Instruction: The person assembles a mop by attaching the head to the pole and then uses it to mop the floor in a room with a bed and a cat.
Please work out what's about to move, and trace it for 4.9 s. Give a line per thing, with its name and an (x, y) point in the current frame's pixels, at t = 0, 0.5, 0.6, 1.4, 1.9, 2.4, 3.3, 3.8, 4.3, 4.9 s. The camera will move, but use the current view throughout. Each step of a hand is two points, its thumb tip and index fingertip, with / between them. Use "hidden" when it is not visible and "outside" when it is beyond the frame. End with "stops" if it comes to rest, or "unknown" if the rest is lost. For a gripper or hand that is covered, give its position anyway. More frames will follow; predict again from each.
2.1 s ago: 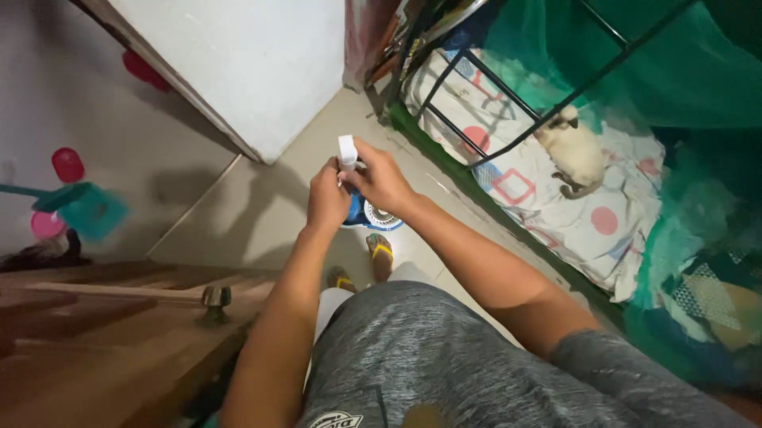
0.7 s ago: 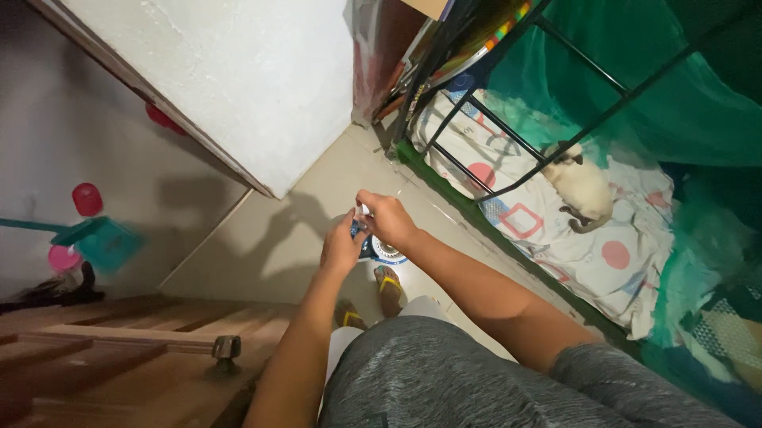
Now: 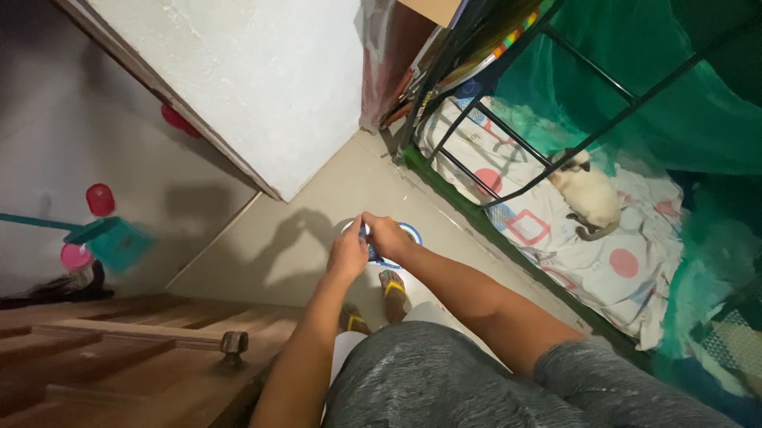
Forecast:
left hand: (365, 242)/(358, 214) (363, 224)/(340, 175) (360, 225)/(342, 176) (362, 243)/(355, 202) (355, 233)/(346, 196) (353, 232)/(345, 193) (353, 243)/(343, 202) (360, 238)/(350, 195) (360, 242)/(354, 202) (358, 246)/(352, 210)
right hand: (364, 237)/(365, 224) (362, 209)/(371, 199) (364, 213)/(374, 207) (372, 234)/(370, 226) (363, 227)/(362, 212) (364, 224)/(366, 213) (371, 242)/(370, 232) (368, 219)/(377, 208) (375, 222)/(382, 215) (368, 241)/(365, 230)

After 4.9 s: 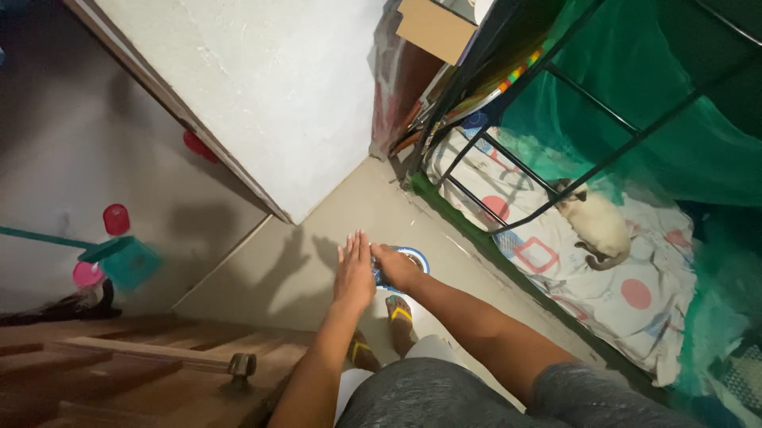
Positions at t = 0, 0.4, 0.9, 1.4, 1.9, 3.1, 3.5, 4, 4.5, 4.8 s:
left hand: (367, 268)/(362, 233) (368, 262)/(361, 228) (367, 266)/(362, 230) (362, 262)/(360, 229) (364, 265)/(358, 229) (355, 270)/(352, 231) (358, 270)/(352, 232) (365, 258)/(361, 227) (355, 263)/(352, 231) (350, 269)/(347, 235)
right hand: (377, 264)/(374, 253) (376, 249)/(379, 237) (384, 254)/(387, 247) (389, 255)/(385, 247) (382, 265)/(383, 253) (383, 257)/(383, 249) (380, 262)/(383, 249) (374, 249)/(378, 240) (370, 247)/(373, 243) (375, 263)/(372, 258)

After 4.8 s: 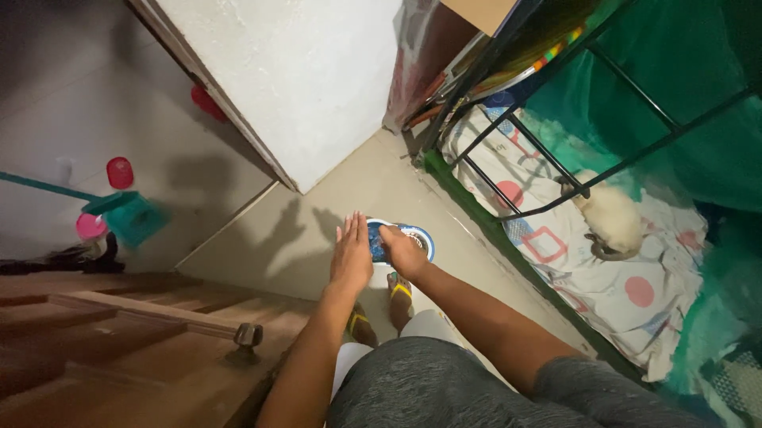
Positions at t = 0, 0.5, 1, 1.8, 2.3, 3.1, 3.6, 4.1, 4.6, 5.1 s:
spin mop with metal pole and blue head: (377, 243) (383, 243) (381, 236) (379, 236) (402, 229) (452, 228) (475, 231) (494, 234) (494, 234) (488, 234)
left hand: (361, 249)/(360, 214) (366, 254)/(364, 215) (368, 244)/(369, 209) (373, 256)/(357, 219) (392, 246)/(389, 209) (443, 229)/(449, 199) (466, 236)/(471, 212) (484, 243)/(493, 206) (487, 243)/(493, 207) (482, 243)/(486, 211)
right hand: (385, 245)/(384, 239) (391, 240)/(393, 225) (387, 239)/(390, 234) (379, 233)/(383, 211) (406, 226)/(412, 212) (475, 212)/(488, 196) (497, 216)/(512, 202) (525, 216)/(541, 203) (521, 217)/(537, 205) (510, 219)/(525, 205)

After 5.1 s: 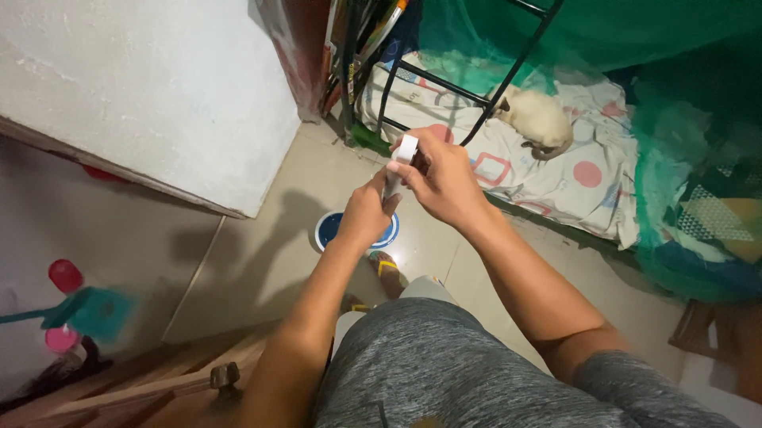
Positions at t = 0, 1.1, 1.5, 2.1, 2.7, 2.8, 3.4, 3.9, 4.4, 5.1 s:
spin mop with metal pole and blue head: (392, 187) (382, 198) (377, 214) (386, 197) (381, 206) (385, 204) (383, 213) (390, 204) (385, 214) (392, 202)
left hand: (399, 196)/(390, 165) (378, 205)/(377, 181) (371, 215)/(365, 190) (385, 205)/(383, 178) (377, 213)/(370, 183) (376, 211)/(371, 181) (376, 214)/(366, 183) (379, 209)/(373, 179) (379, 214)/(371, 184) (383, 215)/(380, 184)
right hand: (393, 165)/(400, 146) (390, 188)/(390, 176) (391, 220)/(385, 211) (390, 181)/(394, 174) (388, 207)/(386, 201) (392, 194)/(392, 186) (389, 211)/(389, 204) (402, 189)/(405, 181) (388, 215)/(392, 211) (404, 181)/(407, 172)

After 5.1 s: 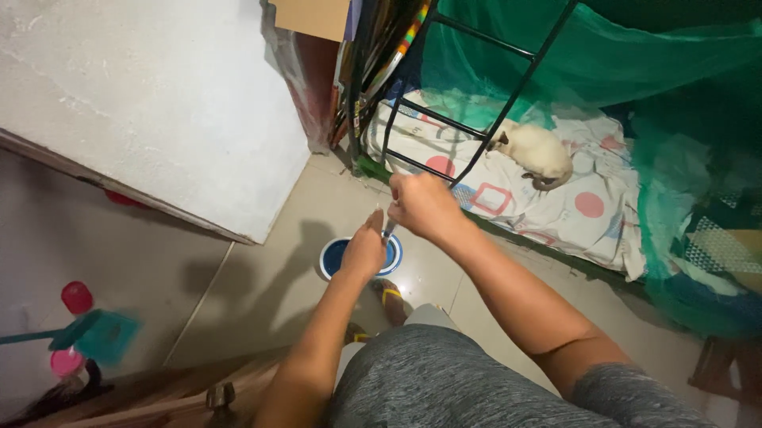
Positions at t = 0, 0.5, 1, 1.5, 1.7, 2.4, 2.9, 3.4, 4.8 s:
spin mop with metal pole and blue head: (388, 228) (376, 246) (383, 229) (375, 239) (377, 245) (379, 234) (375, 245) (379, 242) (423, 279)
left hand: (380, 241)/(378, 212) (371, 248)/(366, 222) (377, 241)/(375, 215) (369, 241)/(366, 213) (370, 244)/(365, 217) (369, 241)/(365, 213) (365, 246)/(357, 219) (367, 246)/(361, 218) (416, 264)/(408, 234)
right hand: (398, 207)/(401, 200) (382, 250)/(377, 241) (391, 209)/(396, 202) (383, 241)/(380, 233) (382, 250)/(382, 241) (383, 225)/(383, 221) (382, 239)/(381, 230) (378, 228)/(381, 223) (466, 254)/(484, 246)

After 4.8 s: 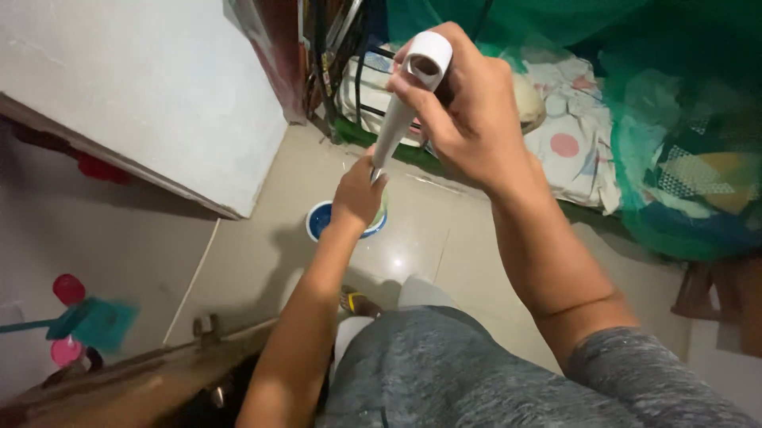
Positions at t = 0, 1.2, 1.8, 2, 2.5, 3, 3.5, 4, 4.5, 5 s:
spin mop with metal pole and blue head: (380, 164) (536, 268) (549, 303) (575, 292) (663, 314) (642, 282) (651, 270) (670, 262) (665, 274) (644, 265)
left hand: (383, 175)/(371, 146) (545, 272)/(539, 256) (560, 320)/(563, 288) (507, 310)/(509, 286) (551, 330)/(552, 306) (593, 328)/(595, 314) (586, 330)/(592, 303) (547, 372)/(567, 315) (545, 392)/(574, 333) (566, 401)/(543, 352)
right hand: (393, 78)/(409, 68) (488, 285)/(489, 259) (515, 301)/(516, 288) (563, 296)/(570, 288) (656, 321)/(657, 307) (590, 338)/(600, 316) (588, 325)/(592, 317) (606, 332)/(604, 318) (609, 347)/(603, 330) (602, 346)/(596, 330)

